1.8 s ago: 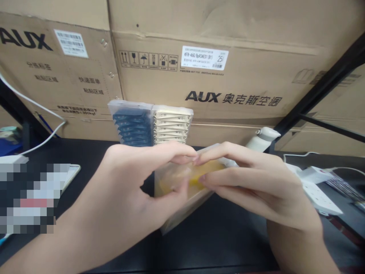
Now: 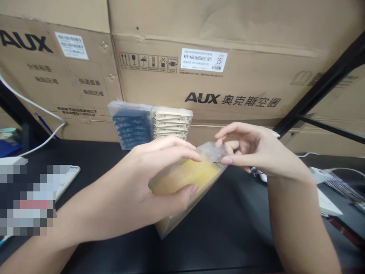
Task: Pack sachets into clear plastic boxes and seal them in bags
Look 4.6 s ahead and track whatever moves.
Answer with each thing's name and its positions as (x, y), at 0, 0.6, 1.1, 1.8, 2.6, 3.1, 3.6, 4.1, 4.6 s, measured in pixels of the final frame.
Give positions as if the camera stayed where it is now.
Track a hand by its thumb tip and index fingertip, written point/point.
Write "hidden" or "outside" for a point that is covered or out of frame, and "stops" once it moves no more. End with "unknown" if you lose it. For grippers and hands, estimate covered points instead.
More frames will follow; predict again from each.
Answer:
clear plastic box of yellow sachets: (184, 189) (186, 193) (176, 197) (177, 194) (180, 193) (138, 159) (116, 141) (121, 138) (116, 134)
clear plastic box for cream sachets: (172, 126) (172, 126) (172, 126) (172, 126) (172, 126) (172, 126) (171, 132) (172, 134) (195, 145)
bunch of cream sachets: (172, 121) (172, 121) (172, 121) (172, 121) (172, 121) (172, 121) (172, 118) (173, 120) (212, 131)
bunch of cream sachets: (173, 136) (173, 136) (173, 136) (173, 136) (173, 136) (173, 136) (171, 135) (172, 137) (191, 147)
bunch of cream sachets: hidden hidden hidden hidden hidden hidden (169, 148) (170, 151) (177, 161)
left hand: (192, 183)/(204, 166) (188, 206)/(214, 159) (187, 200)/(227, 172) (179, 191)/(207, 154) (179, 191)/(208, 154) unknown
right hand: (221, 161)/(218, 141) (216, 162)/(208, 143) (212, 164)/(208, 140) (216, 161)/(205, 159) (227, 166)/(211, 170) (217, 138)/(210, 135) (181, 134)/(192, 128) (180, 140)/(186, 131) (206, 147)/(206, 145)

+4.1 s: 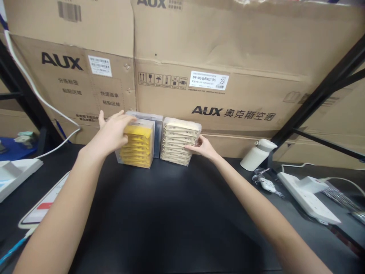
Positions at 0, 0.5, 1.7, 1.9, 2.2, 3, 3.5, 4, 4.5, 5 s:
clear plastic box for cream sachets: (180, 142) (202, 152) (172, 174) (172, 173) (171, 173) (171, 173) (184, 185) (183, 181) (173, 164) (170, 162)
bunch of cream sachets: (181, 129) (216, 140) (190, 173) (190, 173) (189, 172) (187, 173) (203, 188) (208, 185) (244, 161) (218, 174)
bunch of cream sachets: (179, 145) (198, 155) (167, 173) (167, 173) (166, 173) (165, 172) (174, 183) (176, 181) (165, 165) (164, 164)
bunch of cream sachets: (176, 158) (183, 167) (146, 173) (146, 173) (145, 173) (144, 173) (153, 180) (152, 179) (142, 168) (140, 168)
left hand: (129, 133)/(137, 121) (175, 160)/(172, 136) (156, 163)/(155, 155) (156, 163)/(155, 156) (155, 162)/(155, 156) (154, 164)/(153, 156) (163, 174)/(162, 164) (160, 171)/(161, 163) (151, 160)/(153, 155) (148, 158)/(151, 154)
right hand: (186, 148)/(191, 140) (211, 154)/(211, 153) (205, 168)/(199, 173) (206, 168)/(199, 172) (207, 167)/(200, 171) (199, 172)/(198, 173) (192, 187)/(190, 173) (196, 178)/(197, 169) (233, 157)/(229, 151) (221, 180)/(209, 167)

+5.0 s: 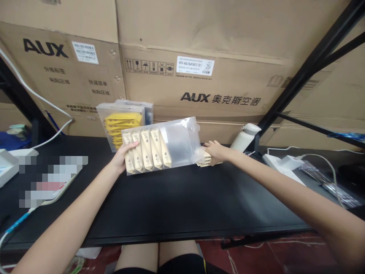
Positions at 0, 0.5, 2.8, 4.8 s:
clear plastic box for cream sachets: (161, 146) (161, 147) (164, 154) (176, 166)
bunch of cream sachets: (208, 157) (210, 156) hidden (224, 145)
bunch of cream sachets: (156, 149) (156, 150) (159, 155) (193, 168)
bunch of cream sachets: (133, 152) (133, 153) (137, 156) (146, 163)
left hand: (139, 143)/(143, 140) (140, 144)/(143, 140) (146, 148)/(146, 142) (153, 155)/(153, 150)
right hand: (211, 163)/(200, 152) (212, 152)/(197, 145) unknown

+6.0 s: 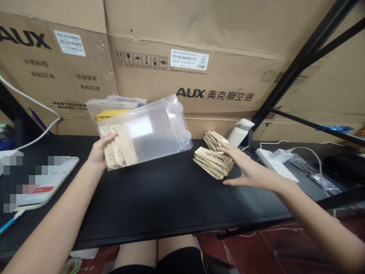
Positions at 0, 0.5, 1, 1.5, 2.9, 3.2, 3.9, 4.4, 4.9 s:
clear plastic box for cream sachets: (144, 133) (143, 134) (146, 136) (158, 155) (174, 159) (156, 134) (140, 119) stops
bunch of cream sachets: (212, 163) (205, 150) (207, 142) stops
bunch of cream sachets: (116, 147) (116, 147) (119, 148) (128, 156) hidden (230, 129) (188, 164) (193, 165) (189, 159)
left hand: (118, 135)/(120, 130) (119, 136)/(120, 131) (122, 138)/(124, 134) (137, 148)/(138, 143) (148, 150)/(151, 143) (127, 137)/(132, 134) (109, 130)/(119, 125) (111, 131)/(119, 128) (112, 133)/(120, 130)
right hand: (223, 180)/(217, 147) (212, 160)/(205, 147) (208, 152)/(205, 137) (200, 151)/(192, 148) unknown

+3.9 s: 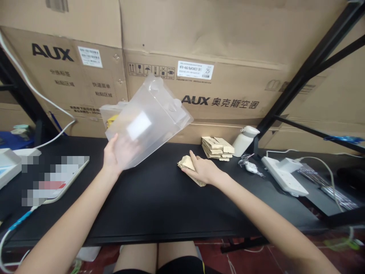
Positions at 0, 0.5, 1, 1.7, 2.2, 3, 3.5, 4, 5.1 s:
clear plastic box for cream sachets: (147, 124) (147, 124) (147, 126) (148, 127) (147, 128) (161, 164) (156, 174) (53, 148) (80, 141)
bunch of cream sachets: (192, 169) (196, 171) (193, 165) (201, 148) stops
left hand: (119, 134)/(127, 130) (120, 135)/(127, 132) (121, 136)/(129, 134) (122, 137)/(129, 135) (122, 136)/(129, 134) (145, 145)/(146, 150) (156, 191)/(169, 174) (39, 158)/(36, 140) (84, 151)/(72, 144)
right hand: (184, 170)/(190, 155) (212, 188)/(204, 168) (197, 177)/(192, 164) (194, 154)/(199, 146) (194, 155)/(193, 150) (186, 161)/(185, 157) (182, 164)/(175, 166) (183, 163)/(176, 168) (182, 167)/(177, 168)

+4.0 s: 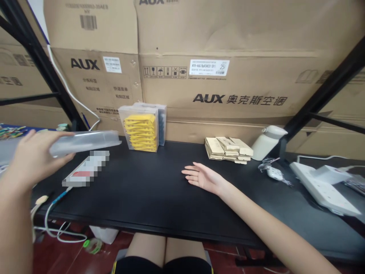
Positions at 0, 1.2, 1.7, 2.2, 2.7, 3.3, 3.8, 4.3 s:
clear plastic box of yellow sachets: (139, 129) (139, 129) (141, 129) (149, 134) (173, 163) (160, 149) (159, 150) (163, 156)
clear plastic box for cream sachets: (83, 142) (103, 138) stops
bunch of cream sachets: (240, 149) (240, 149) (240, 149) (240, 149) (240, 149) (241, 149) (250, 151) (250, 152)
bunch of cream sachets: (228, 148) (228, 148) (228, 148) (228, 148) (228, 148) (228, 148) (237, 150) (239, 151)
bunch of cream sachets: (214, 148) (214, 148) (214, 148) (214, 148) (214, 148) (214, 147) (223, 149) (224, 150)
left hand: (73, 150)/(72, 135) (106, 147)/(97, 140) (131, 133)/(125, 119) (149, 145)/(140, 131) (157, 161)/(165, 151) (149, 146)/(148, 142) (147, 146)/(149, 143) (152, 151)/(152, 147)
right hand: (193, 163)/(186, 167) (192, 167)/(187, 168) (191, 167)/(187, 168) (191, 165)/(189, 166) (189, 177)/(194, 155) (197, 147)/(196, 144) (208, 144)/(210, 140) (196, 152)/(195, 151)

